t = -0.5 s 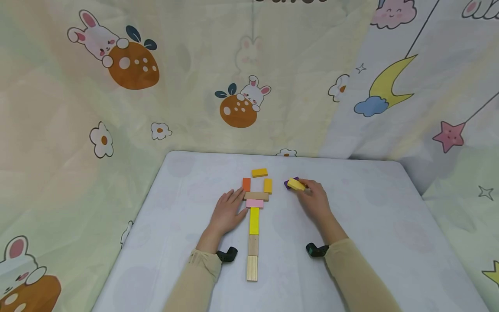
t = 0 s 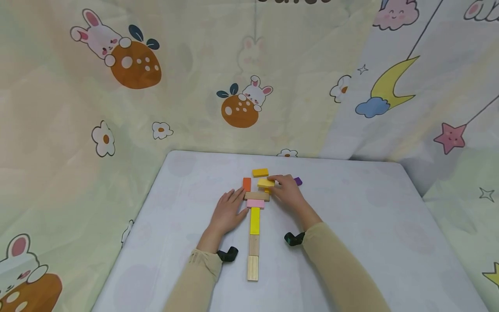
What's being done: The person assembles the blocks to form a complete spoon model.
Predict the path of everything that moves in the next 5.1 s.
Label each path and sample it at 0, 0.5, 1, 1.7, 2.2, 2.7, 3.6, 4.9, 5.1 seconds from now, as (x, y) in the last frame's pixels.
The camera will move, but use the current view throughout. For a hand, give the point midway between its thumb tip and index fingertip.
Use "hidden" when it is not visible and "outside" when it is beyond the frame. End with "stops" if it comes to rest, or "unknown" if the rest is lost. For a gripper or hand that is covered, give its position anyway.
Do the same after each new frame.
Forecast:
pale yellow block: (266, 184) (258, 185) stops
purple block: (297, 181) (297, 181) (297, 181) (297, 181) (297, 181) (297, 181) (294, 183) (290, 180) (284, 178)
right hand: (270, 184) (261, 186) (260, 188) (264, 188) (264, 187) (269, 184) (301, 180) (295, 181) (288, 178)

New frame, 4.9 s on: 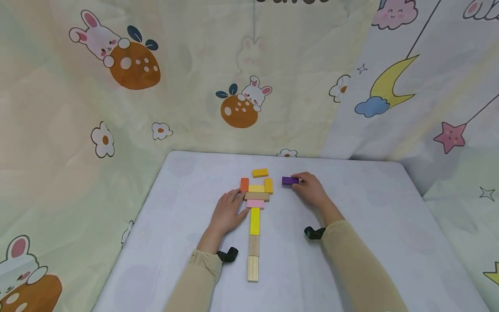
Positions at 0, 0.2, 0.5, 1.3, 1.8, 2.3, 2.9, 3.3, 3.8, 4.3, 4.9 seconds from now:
purple block: (290, 180) (284, 178) (274, 177) (259, 180) stops
right hand: (294, 181) (288, 178) (277, 177) (262, 180) (260, 181) (260, 182) (269, 172) (268, 170) (265, 171) (264, 172) (262, 175)

